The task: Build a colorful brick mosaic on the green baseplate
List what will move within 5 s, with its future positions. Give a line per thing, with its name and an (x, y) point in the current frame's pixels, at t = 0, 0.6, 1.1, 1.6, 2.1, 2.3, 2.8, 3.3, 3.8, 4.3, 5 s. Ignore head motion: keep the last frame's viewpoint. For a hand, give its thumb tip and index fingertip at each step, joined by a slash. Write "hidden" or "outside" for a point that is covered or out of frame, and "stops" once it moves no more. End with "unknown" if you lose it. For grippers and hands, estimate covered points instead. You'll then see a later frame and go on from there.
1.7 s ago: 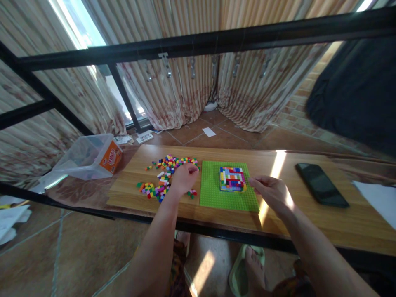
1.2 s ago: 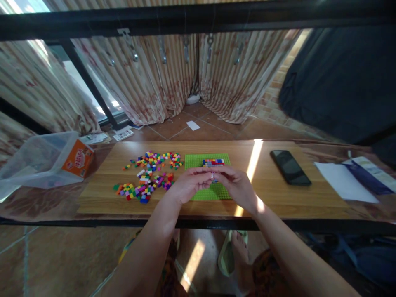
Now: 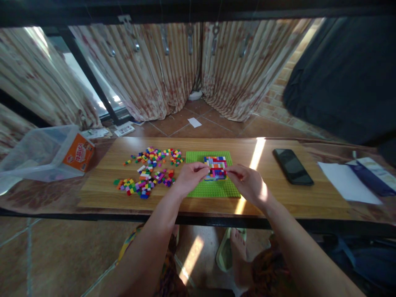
right hand: (228, 172)/(223, 173) (218, 176)/(211, 178) (219, 176)/(216, 179) (219, 175)/(216, 178) (221, 174)/(218, 176) (221, 173)/(218, 177) (220, 174)/(217, 176) (219, 173)/(217, 177) (219, 173)/(216, 176) (225, 170)/(221, 172) (227, 169)/(223, 167)

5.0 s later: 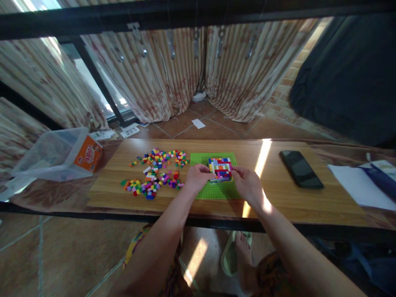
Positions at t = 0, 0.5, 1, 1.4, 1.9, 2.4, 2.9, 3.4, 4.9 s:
small toy brick: hidden hidden hidden hidden hidden (179, 171) (209, 173) (211, 173) (204, 169)
left hand: (216, 176)/(210, 173) (183, 163)/(185, 166) (171, 176)/(179, 172) (171, 174)/(177, 175) (174, 178)/(178, 177) (176, 175)/(179, 175) (209, 177)/(211, 175) (212, 179)/(211, 177) (203, 168)/(204, 171)

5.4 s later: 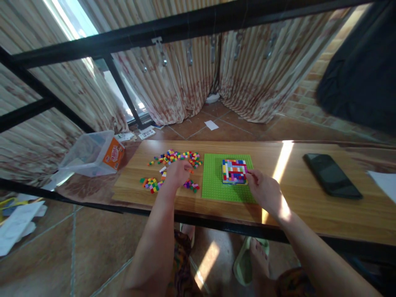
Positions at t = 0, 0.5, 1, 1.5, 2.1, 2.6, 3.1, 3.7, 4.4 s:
small toy brick: hidden (200, 167) (223, 174) (225, 173) (227, 173) (229, 173) (228, 173) stops
left hand: (186, 172)/(192, 169) (199, 170)/(201, 171) (223, 178)/(226, 179) (223, 178)/(227, 179) (224, 177)/(226, 179) (226, 176)/(229, 176) (226, 176)/(230, 178) stops
right hand: (247, 174)/(245, 174) (247, 173)/(245, 174) (246, 173)/(244, 173) (246, 173)/(244, 174) (247, 172)/(245, 171) (233, 176)/(227, 175) (234, 175)/(229, 176) (239, 173)/(234, 174) (241, 173)/(236, 174)

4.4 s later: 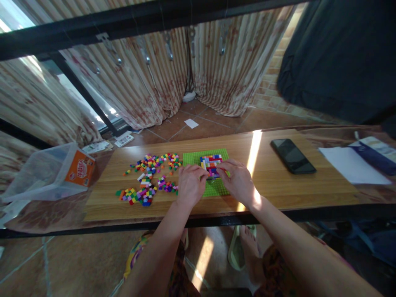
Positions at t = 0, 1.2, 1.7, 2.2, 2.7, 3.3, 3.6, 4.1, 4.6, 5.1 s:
left hand: (205, 176)/(209, 178) (205, 177)/(204, 175) (206, 178)/(203, 170) (205, 176)/(204, 168) (203, 173)/(204, 162) (202, 175)/(208, 169) (172, 161)/(175, 155) (165, 162)/(169, 159) (200, 167)/(201, 164) (208, 166)/(207, 168)
right hand: (218, 168)/(214, 170) (211, 176)/(205, 176) (218, 165)/(212, 161) (222, 156)/(218, 158) (224, 164)/(225, 168) (225, 167)/(232, 180) (224, 165)/(230, 178) (224, 164)/(229, 175) (215, 160)/(213, 163) (206, 164)/(206, 167)

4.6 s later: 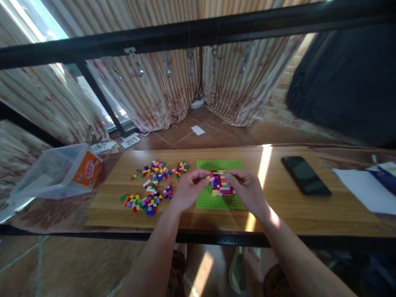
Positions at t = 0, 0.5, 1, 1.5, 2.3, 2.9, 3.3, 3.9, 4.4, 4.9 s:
small yellow toy brick: (210, 177) (216, 177) (218, 176) (212, 181) (215, 181) (215, 180) (208, 179) (212, 179) (213, 185) (215, 184)
left hand: (210, 180)/(211, 176) (219, 180)/(217, 181) (206, 182)/(208, 182) (207, 191)/(215, 186) (211, 194)/(217, 189) (208, 189)/(212, 180) (209, 181)/(211, 171) (209, 182)/(210, 173) (208, 192)/(214, 186) (210, 195)/(217, 190)
right hand: (226, 174)/(223, 176) (217, 177)/(216, 180) (218, 177)/(215, 178) (214, 181)/(211, 183) (217, 179)/(215, 183) (217, 179)/(215, 182) (210, 181)/(208, 182) (214, 179)/(213, 181) (214, 184)/(211, 187) (217, 182)/(215, 184)

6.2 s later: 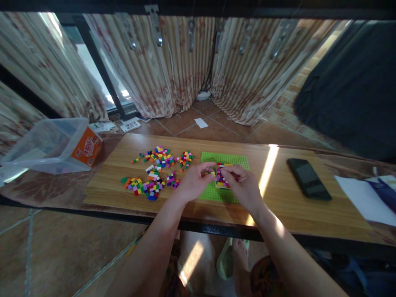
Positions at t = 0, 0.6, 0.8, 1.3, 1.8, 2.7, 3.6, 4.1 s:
small yellow toy brick: (213, 173) (218, 173) (222, 174) (220, 176) (219, 180) (218, 179) (219, 181) hidden
left hand: (215, 176)/(218, 165) (220, 177)/(220, 166) (223, 176)/(221, 169) (210, 183)/(216, 178) (213, 188)/(219, 181) (215, 190)/(220, 183) (216, 191)/(220, 187) (215, 191)/(219, 189)
right hand: (222, 171)/(218, 174) (219, 172)/(216, 175) (222, 171)/(218, 175) (221, 177)/(216, 177) (221, 181)/(213, 178) (219, 179)/(213, 176) (226, 179)/(215, 181) (225, 181)/(214, 182)

